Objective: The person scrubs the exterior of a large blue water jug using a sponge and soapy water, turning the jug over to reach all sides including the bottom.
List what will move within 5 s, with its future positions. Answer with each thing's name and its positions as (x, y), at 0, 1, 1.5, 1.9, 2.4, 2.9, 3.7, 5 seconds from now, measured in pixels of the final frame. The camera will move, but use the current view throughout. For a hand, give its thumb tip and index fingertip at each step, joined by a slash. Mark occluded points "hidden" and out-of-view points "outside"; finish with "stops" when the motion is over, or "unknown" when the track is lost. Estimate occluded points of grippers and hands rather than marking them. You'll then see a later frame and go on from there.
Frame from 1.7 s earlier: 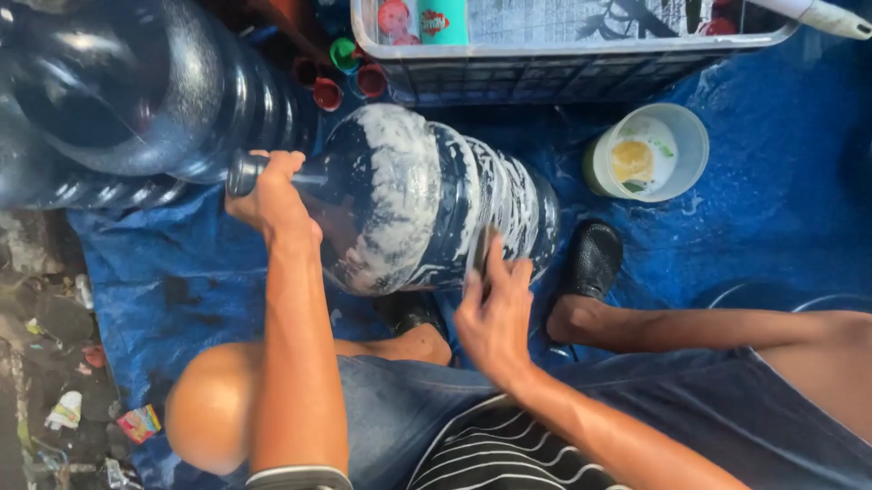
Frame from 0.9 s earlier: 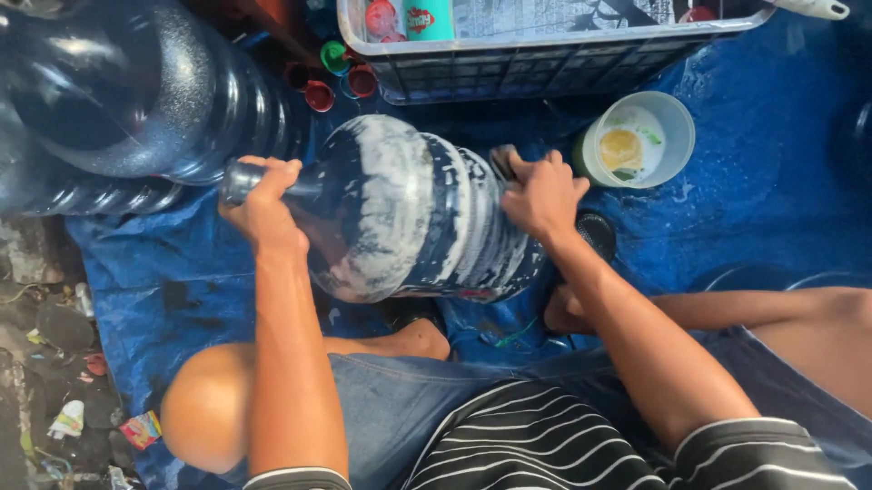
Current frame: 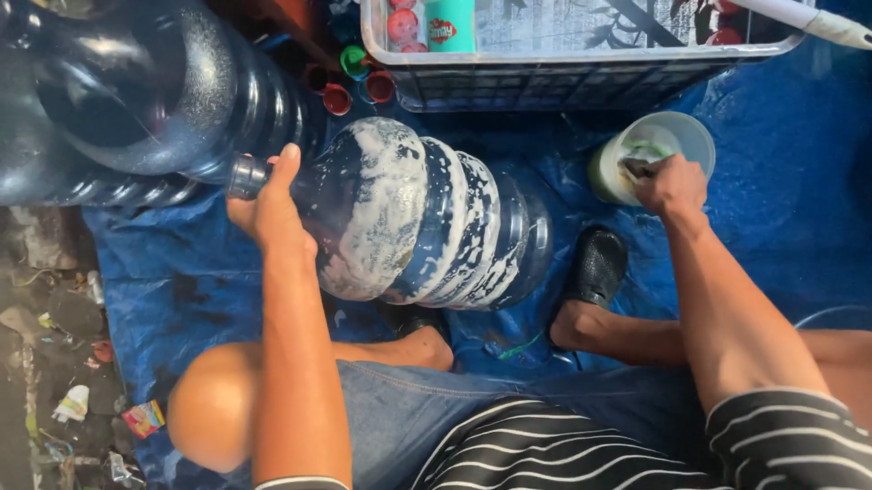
small dark scrubbing sponge: (639, 169) (499, 246) (520, 248) (511, 184) (530, 216) (514, 270) (515, 250) (538, 241)
left hand: (301, 149)/(256, 162) (324, 155)/(284, 158) (306, 163)/(247, 192) (306, 159)/(245, 189) (294, 164)/(231, 204) (295, 167)/(235, 205) (301, 176)/(257, 184) (306, 178)/(269, 172)
right hand: (642, 184)/(647, 178) (490, 269)/(508, 230) (508, 277)/(525, 239) (511, 201)/(513, 173) (530, 251)/(534, 212) (523, 306)/(515, 266) (524, 292)/(516, 250) (539, 281)/(544, 235)

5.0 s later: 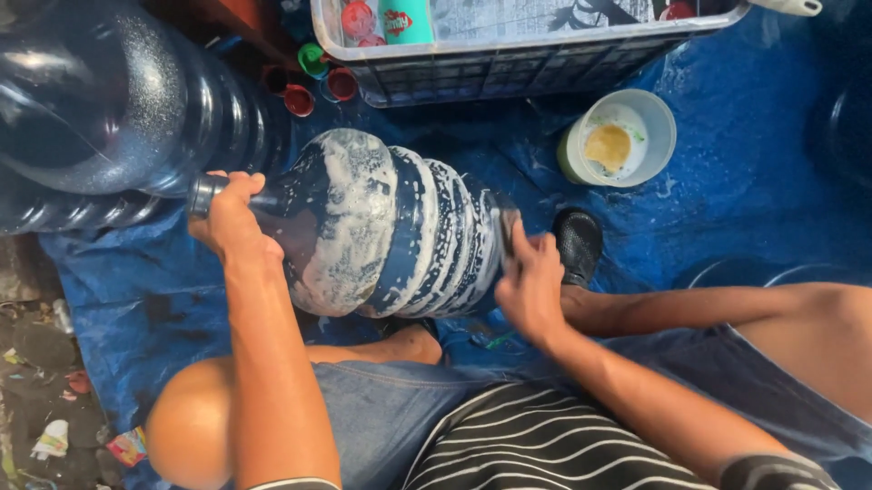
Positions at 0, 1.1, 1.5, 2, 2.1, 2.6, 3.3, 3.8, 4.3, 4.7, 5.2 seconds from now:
large soapy blue water jug: (375, 226) (371, 239) (376, 244) (378, 242) (380, 237) (376, 238) (396, 211) (397, 207) (394, 210) (387, 206) (385, 209)
small dark scrubbing sponge: (508, 230) (488, 242) (499, 235) (489, 229) (493, 264) (494, 250) (604, 149) (510, 232) (508, 193) (503, 208) (513, 191)
left hand: (265, 185)/(224, 183) (275, 195)/(236, 181) (285, 195)/(247, 178) (292, 190)/(255, 174) (283, 189)/(247, 174) (285, 190)/(248, 170) (275, 178)/(221, 170) (287, 166)/(252, 165) (289, 171)/(255, 168) (274, 175)/(237, 180) (269, 167)/(234, 174)
right hand: (512, 269)/(513, 224) (500, 278)/(492, 235) (502, 276)/(505, 224) (486, 251)/(493, 223) (484, 295)/(499, 261) (496, 277)/(499, 242) (610, 153)/(612, 151) (501, 263)/(514, 230) (505, 220)/(516, 186) (505, 249)/(507, 202) (526, 228)/(525, 183)

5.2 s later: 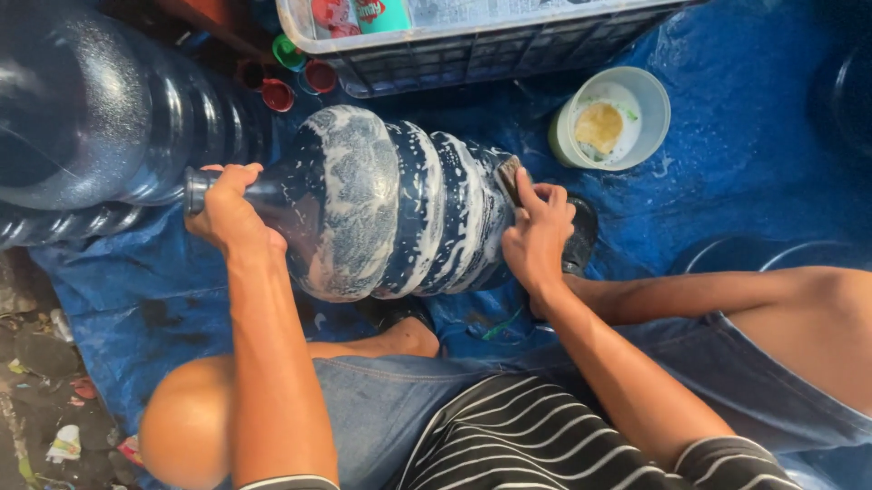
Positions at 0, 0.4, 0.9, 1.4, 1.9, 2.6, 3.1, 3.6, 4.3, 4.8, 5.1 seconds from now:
large soapy blue water jug: (377, 204) (374, 206) (379, 210) (383, 210) (385, 217) (385, 225) (389, 223) (387, 213) (387, 207) (396, 211) (402, 225)
small dark scrubbing sponge: (511, 178) (503, 182) (509, 195) (506, 230) (513, 214) (508, 206) (519, 251) (525, 239) (505, 239) (512, 239) (563, 118)
left hand: (252, 168)/(216, 177) (261, 166)/(224, 168) (263, 165)/(223, 161) (268, 174)/(231, 164) (275, 180)/(236, 169) (282, 188)/(243, 173) (282, 185)/(245, 172) (277, 177)/(242, 170) (275, 172)/(240, 168) (290, 175)/(256, 167) (317, 202)/(275, 180)
right hand: (525, 217)/(522, 170) (517, 208)/(516, 168) (524, 250)/(512, 196) (526, 278)/(511, 228) (529, 265)/(516, 209) (526, 247)/(512, 195) (534, 293)/(527, 240) (526, 277)/(531, 229) (494, 270)/(509, 226) (503, 259)/(523, 252) (564, 124)/(560, 111)

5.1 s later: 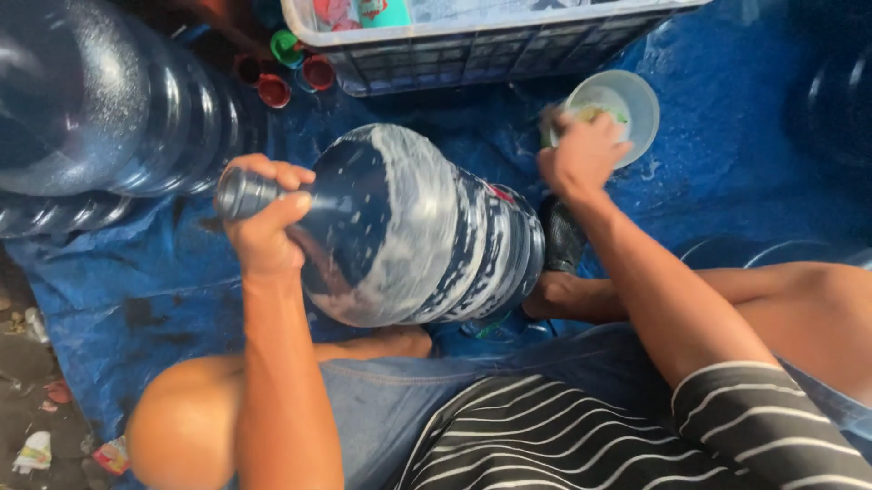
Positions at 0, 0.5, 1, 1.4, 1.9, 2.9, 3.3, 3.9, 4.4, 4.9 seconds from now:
large soapy blue water jug: (398, 229) (368, 200) (374, 184) (378, 192) (382, 189) (399, 189) (375, 203) (368, 170) (376, 183) (375, 183)
small dark scrubbing sponge: (555, 129) (591, 119) (514, 237) (463, 153) (499, 171) (486, 140) (587, 95) (510, 134) (517, 161) (517, 187)
left hand: (312, 204)/(270, 181) (230, 164)/(185, 158) (252, 138)/(212, 143) (271, 145)/(231, 146) (283, 131)/(239, 132) (338, 133)/(298, 125) (255, 139)/(211, 176) (262, 149)/(226, 135) (273, 160)/(236, 141) (272, 158)/(235, 139)
right hand: (555, 136)/(552, 122) (600, 141)/(592, 137) (515, 261)/(525, 229) (479, 182)/(472, 141) (505, 196)/(506, 160) (489, 165)/(487, 123) (578, 123)/(597, 98) (517, 166)/(521, 123) (521, 207)/(523, 150) (523, 231)/(520, 175)

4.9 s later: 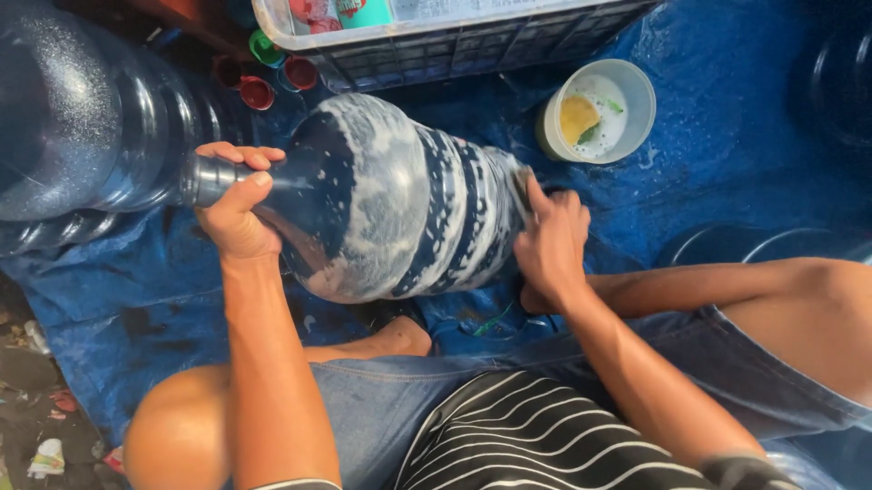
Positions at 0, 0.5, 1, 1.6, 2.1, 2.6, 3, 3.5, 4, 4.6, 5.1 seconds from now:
large soapy blue water jug: (379, 199) (381, 205) (381, 193) (367, 182) (370, 182) (372, 182) (367, 202) (377, 196) (367, 178) (370, 202) (367, 194)
small dark scrubbing sponge: (523, 192) (511, 220) (499, 247) (522, 175) (511, 173) (515, 207) (499, 158) (513, 169) (515, 182) (492, 217) (508, 167)
left hand: (273, 180)/(234, 162) (274, 181)/(238, 161) (267, 174)/(235, 166) (248, 176)/(227, 188) (245, 164)/(220, 173) (251, 155)/(221, 158) (237, 181)/(213, 195) (274, 146)/(241, 148) (257, 146)/(210, 152) (257, 152)/(201, 200) (258, 152)/(208, 171)
right hand: (530, 237)/(526, 179) (520, 262)/(514, 214) (490, 277)/(502, 236) (525, 204)/(536, 165) (521, 223)/(515, 167) (520, 250)/(519, 196) (517, 197)/(505, 154) (531, 196)/(522, 153) (523, 234)/(515, 180) (515, 258)/(493, 217) (520, 215)/(513, 163)

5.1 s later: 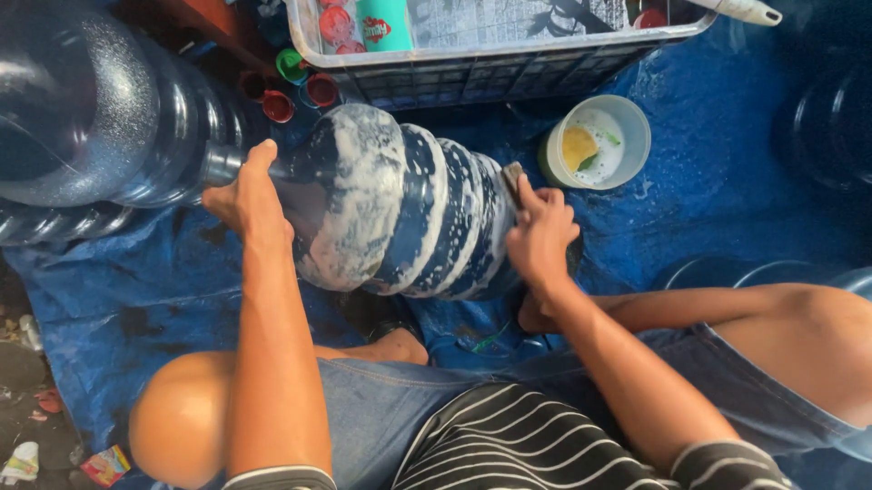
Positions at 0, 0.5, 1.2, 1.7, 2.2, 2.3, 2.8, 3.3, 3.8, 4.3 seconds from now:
large soapy blue water jug: (379, 201) (379, 220) (384, 211) (380, 209) (379, 205) (384, 204) (383, 200) (382, 204) (382, 201) (388, 206)
small dark scrubbing sponge: (515, 184) (504, 219) (504, 236) (490, 263) (498, 264) (510, 229) (504, 222) (523, 195) (520, 190) (495, 162)
left hand: (279, 154)/(227, 170) (271, 153)/(227, 192) (281, 158)/(230, 203) (268, 161)/(220, 204) (264, 164)/(229, 207) (271, 164)/(233, 204) (268, 159)/(230, 202) (269, 167)/(235, 206) (267, 162)/(234, 203) (280, 167)/(244, 201)
right hand: (524, 231)/(520, 181) (519, 256)/(512, 214) (521, 282)/(509, 236) (510, 302)/(493, 264) (507, 301)/(502, 264) (517, 260)/(514, 222) (520, 258)/(506, 219) (525, 231)/(527, 196) (524, 228)/(525, 188) (489, 183)/(497, 153)

